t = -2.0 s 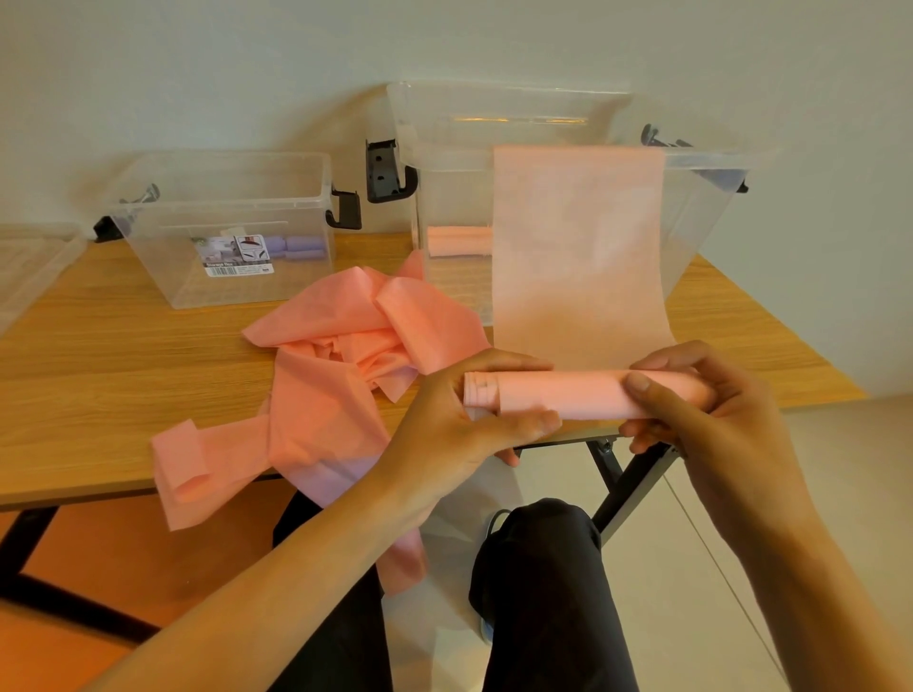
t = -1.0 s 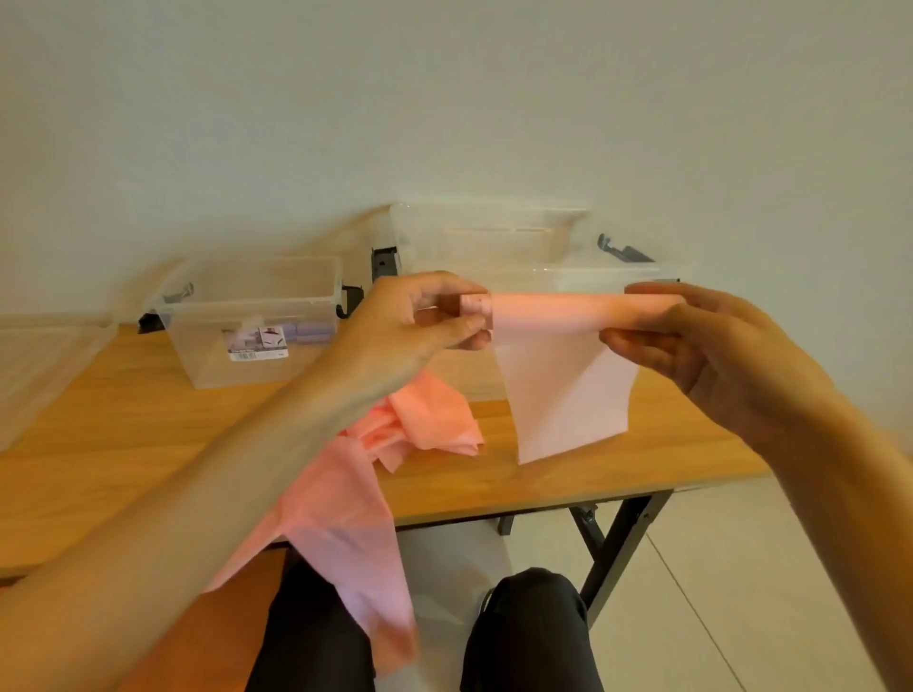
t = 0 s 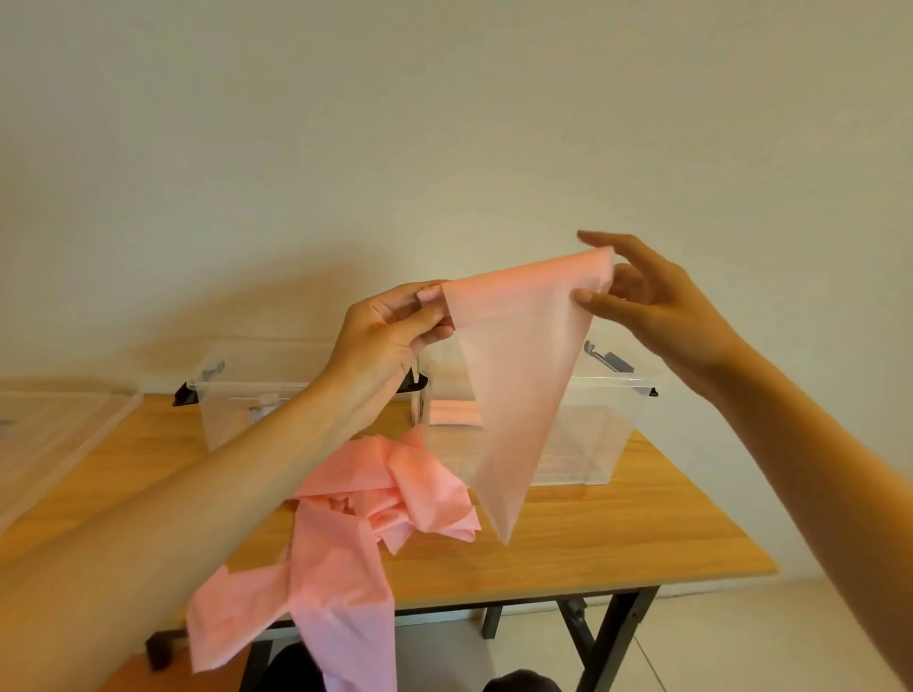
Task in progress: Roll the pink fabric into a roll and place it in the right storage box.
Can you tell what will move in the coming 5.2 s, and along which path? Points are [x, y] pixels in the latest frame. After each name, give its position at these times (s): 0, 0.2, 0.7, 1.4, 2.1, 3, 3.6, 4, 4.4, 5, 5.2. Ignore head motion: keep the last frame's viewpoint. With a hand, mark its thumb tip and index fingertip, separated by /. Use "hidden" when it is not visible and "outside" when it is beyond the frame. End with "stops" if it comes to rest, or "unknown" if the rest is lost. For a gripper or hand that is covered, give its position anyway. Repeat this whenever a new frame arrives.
pale pink fabric roll: [528, 293] [525, 293] [524, 289] [529, 305] [527, 327] [534, 327] [525, 323] [518, 338] [520, 343] [516, 352] [510, 352]
left hand: [440, 312]/[450, 296] [440, 311]/[449, 302] [435, 304]/[439, 285] [441, 316]/[449, 297] [475, 337]/[471, 318] [473, 360]/[469, 336] [453, 351]/[456, 355] [463, 375]/[459, 341] [459, 364]/[463, 370] [465, 381]/[460, 360] [454, 364]/[454, 357]
right hand: [578, 292]/[577, 241] [579, 282]/[581, 226] [572, 299]/[579, 239] [565, 290]/[566, 275] [566, 289]/[565, 299] [559, 301]/[559, 278] [574, 320]/[563, 277] [556, 324]/[553, 306] [557, 337]/[550, 306] [549, 329]/[549, 314] [548, 348]/[545, 322]

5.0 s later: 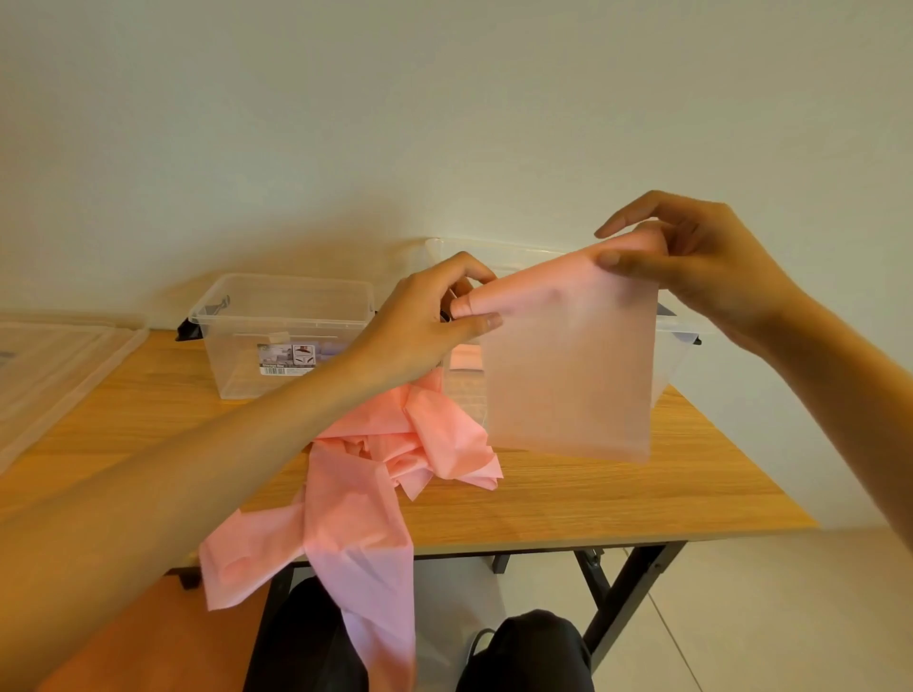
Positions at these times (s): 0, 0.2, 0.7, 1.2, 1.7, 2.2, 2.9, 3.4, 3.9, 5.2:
pale pink fabric roll: [559, 285] [552, 286] [559, 292] [562, 291] [558, 291] [544, 294] [529, 294] [520, 309] [515, 318] [507, 342]
left hand: [496, 319]/[492, 294] [484, 298]/[485, 291] [495, 299]/[499, 278] [504, 308]/[506, 275] [498, 289]/[499, 282] [509, 299]/[501, 261] [502, 299]/[478, 276] [487, 318]/[481, 278] [484, 317]/[477, 294] [486, 365]/[486, 318]
right hand: [603, 256]/[602, 239] [600, 279]/[595, 250] [605, 283]/[600, 271] [611, 306]/[602, 280] [607, 303]/[600, 261] [589, 327]/[583, 289] [578, 329]/[570, 295] [569, 316]/[560, 307] [556, 335]/[548, 319] [553, 342]/[546, 348]

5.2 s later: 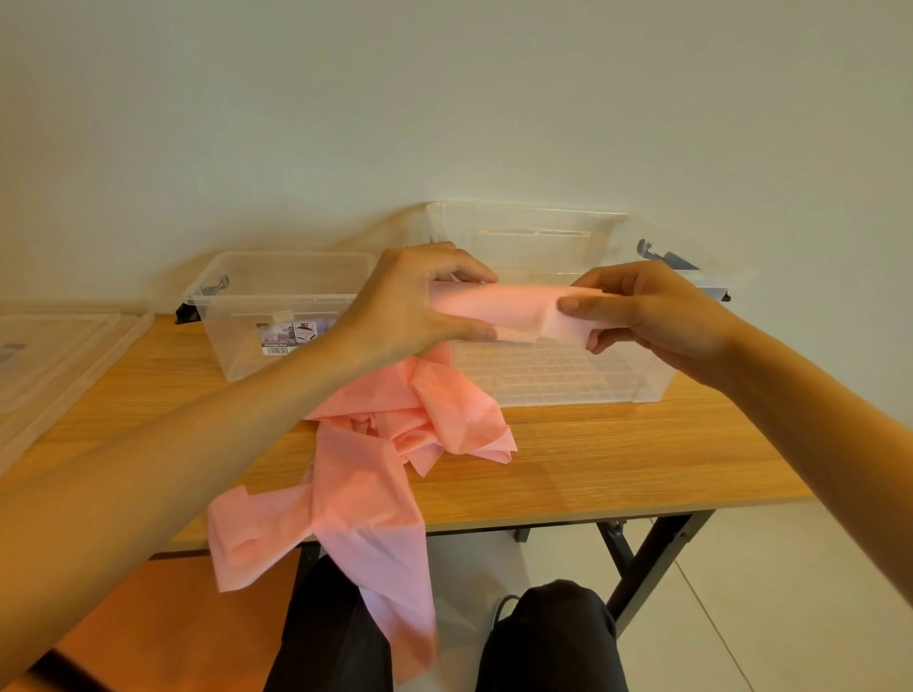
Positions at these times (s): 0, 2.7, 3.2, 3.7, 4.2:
pale pink fabric roll: [514, 307] [543, 291] [530, 289] [475, 330] [473, 355]
right hand: [564, 304]/[557, 312] [514, 264]/[514, 273] [517, 291]/[519, 281] [490, 319]/[485, 309] [507, 352]/[494, 333]

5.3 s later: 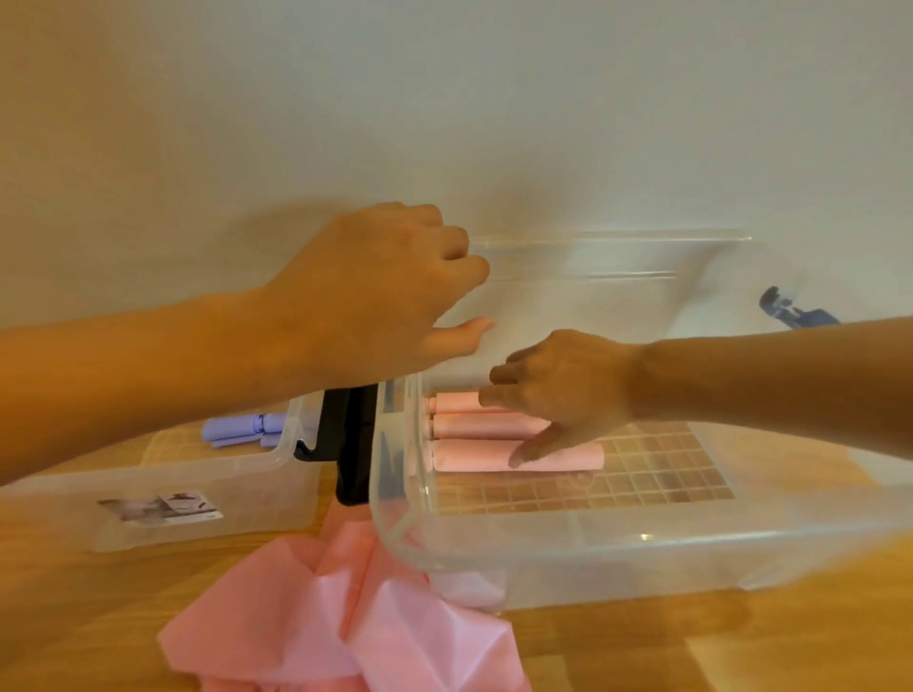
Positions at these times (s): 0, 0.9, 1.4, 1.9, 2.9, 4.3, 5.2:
pale pink fabric roll: [516, 457] [514, 531] [511, 603] [511, 603] hidden hidden hidden
long pink fabric strip: [349, 621] [349, 621] [349, 621] [349, 621] [446, 589] [506, 376] [531, 469]
left hand: [488, 311]/[452, 283] outside/[262, 562] outside outside outside/[289, 631] [500, 156]/[590, 276] outside
right hand: [509, 429]/[497, 400] [160, 673]/[211, 494] outside outside [309, 675]/outside [580, 352]/[539, 372] [616, 618]/[648, 633]

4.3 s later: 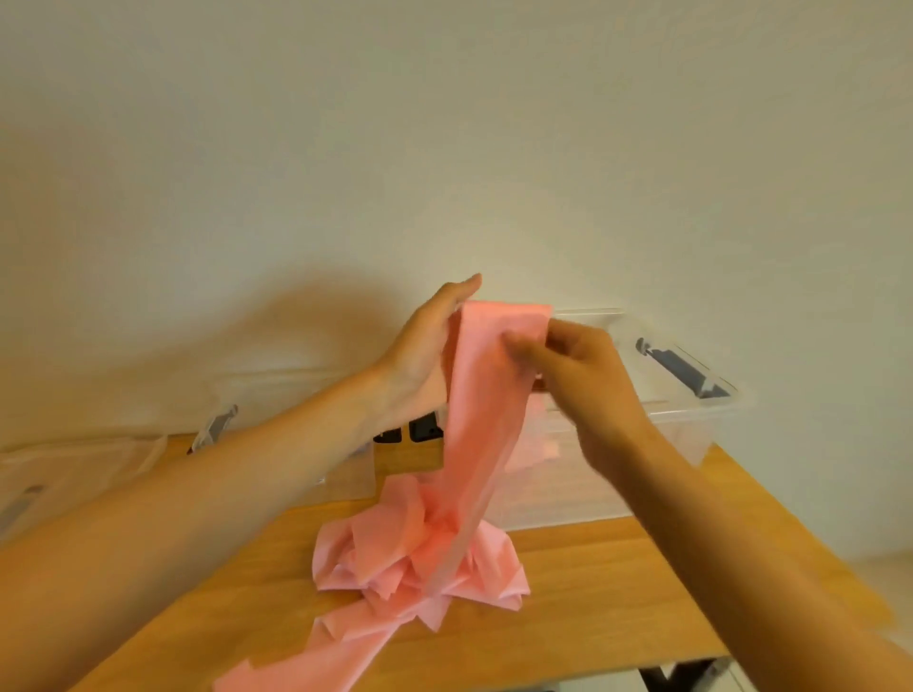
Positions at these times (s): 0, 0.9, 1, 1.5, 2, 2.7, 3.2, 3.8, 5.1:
long pink fabric strip: [492, 392] [510, 446] [517, 441] [468, 367] [493, 358] [505, 396] [558, 403] [503, 454] [516, 522]
left hand: [487, 288]/[517, 320] [533, 550]/[522, 514] [518, 558]/[511, 529] [466, 321]/[476, 332] [460, 208]/[481, 213] [467, 228]/[468, 219] [550, 373]/[541, 389] [527, 375]/[525, 354] [505, 668]/[470, 548]
right hand: [510, 334]/[502, 346] [517, 378]/[524, 383] [533, 350]/[543, 357] [596, 163]/[601, 155] [532, 302]/[535, 287] [529, 325]/[557, 294] [547, 244]/[580, 209] [578, 361]/[579, 385] [570, 508]/[561, 507]

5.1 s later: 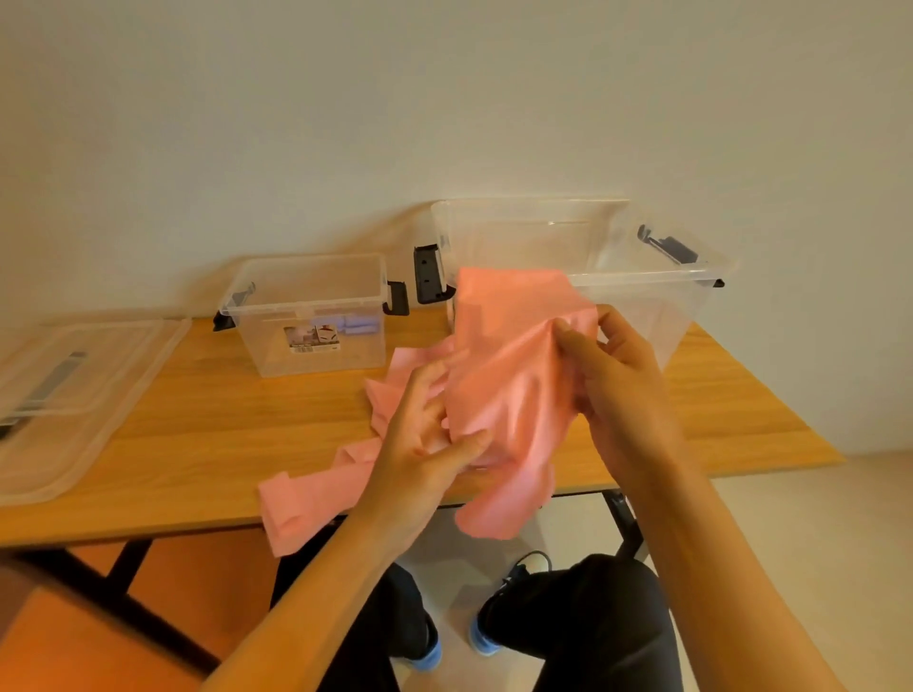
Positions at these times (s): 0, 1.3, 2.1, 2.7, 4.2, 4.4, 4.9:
long pink fabric strip: [514, 371] [517, 472] [539, 456] [523, 455] [504, 448] [503, 449] [502, 440]
left hand: [499, 437]/[472, 358] [432, 652]/[479, 605] [516, 603]/[505, 502] [493, 588]/[517, 577] [440, 579]/[438, 586] [433, 588]/[431, 595] [435, 585]/[436, 594]
right hand: [560, 326]/[552, 331] [602, 647]/[564, 612] [635, 601]/[605, 592] [641, 614]/[615, 597] [577, 600]/[579, 588] [584, 602]/[581, 595] [576, 580]/[576, 596]

